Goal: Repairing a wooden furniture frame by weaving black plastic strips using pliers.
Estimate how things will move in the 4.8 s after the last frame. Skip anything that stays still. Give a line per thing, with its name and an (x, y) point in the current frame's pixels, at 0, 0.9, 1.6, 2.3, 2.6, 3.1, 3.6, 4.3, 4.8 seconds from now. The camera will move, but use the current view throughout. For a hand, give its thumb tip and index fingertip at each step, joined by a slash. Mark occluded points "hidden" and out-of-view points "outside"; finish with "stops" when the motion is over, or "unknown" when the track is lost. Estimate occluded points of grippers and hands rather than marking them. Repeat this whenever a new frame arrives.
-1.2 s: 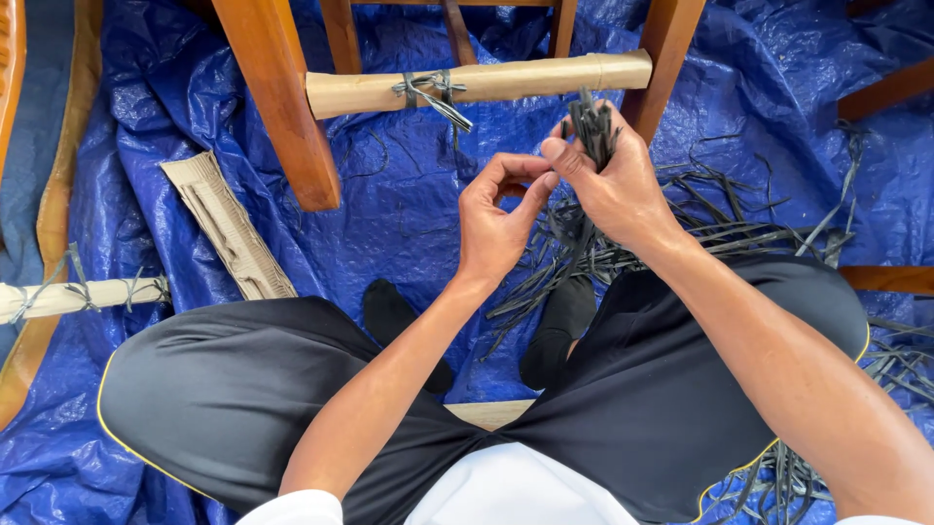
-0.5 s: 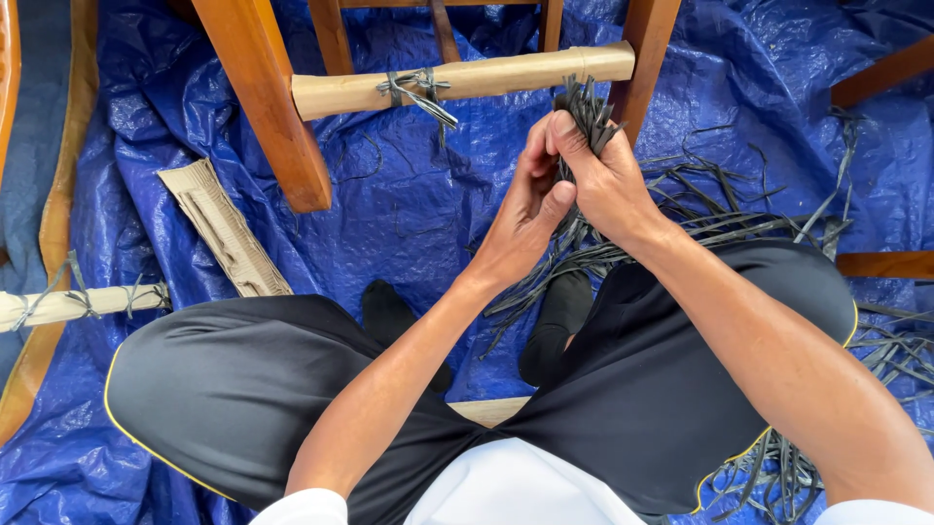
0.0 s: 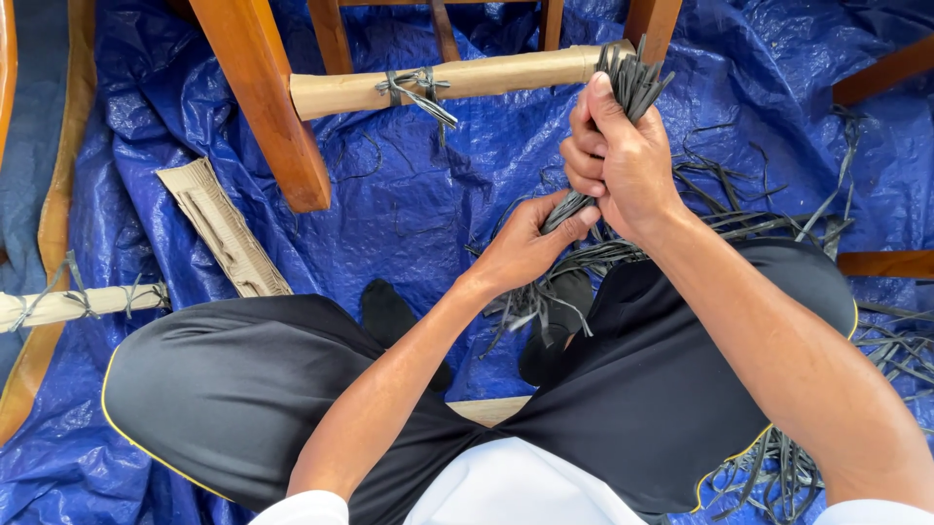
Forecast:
bundle of black plastic strips: (620, 109) (852, 84) (762, 94) (548, 171) (532, 165) (531, 161) (532, 166) (530, 164) (524, 170)
knotted gray-black plastic strip: hidden (513, 251) (522, 220) (484, 166) (465, 164) (475, 166) (474, 164) (475, 170) (473, 172)
left hand: (595, 214)/(586, 228) (501, 276)/(503, 258) (516, 219)/(514, 214) (478, 181)/(466, 174) (459, 181)/(461, 167) (467, 188)/(473, 175) (464, 176)/(465, 176) (459, 173)/(460, 169) (466, 177)/(470, 183)
right hand: (604, 76)/(590, 120) (835, 66)/(782, 115) (721, 77)/(716, 134) (499, 182)/(506, 182) (482, 176)/(489, 173) (485, 172)/(496, 177) (486, 187)/(490, 185) stops

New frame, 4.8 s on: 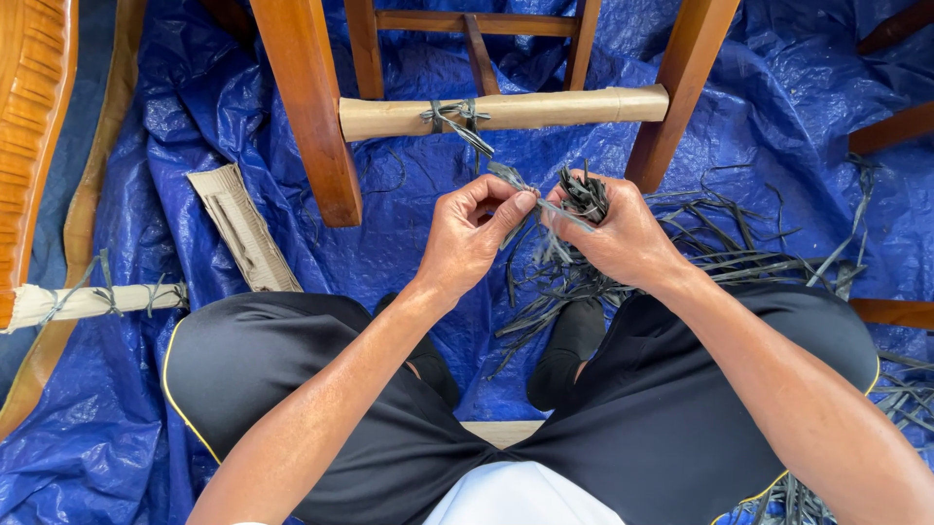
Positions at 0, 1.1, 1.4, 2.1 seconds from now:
bundle of black plastic strips: (584, 198) (569, 238) (586, 189) (578, 196)
knotted gray-black plastic strip: (533, 197) (460, 153) (482, 170) (522, 201)
left hand: (529, 201)/(530, 207) (457, 146)/(464, 161) (480, 163)/(487, 166) (514, 197)/(519, 199)
right hand: (543, 217)/(552, 216) (553, 269)/(553, 266) (542, 206)/(546, 205) (531, 216)/(538, 207)

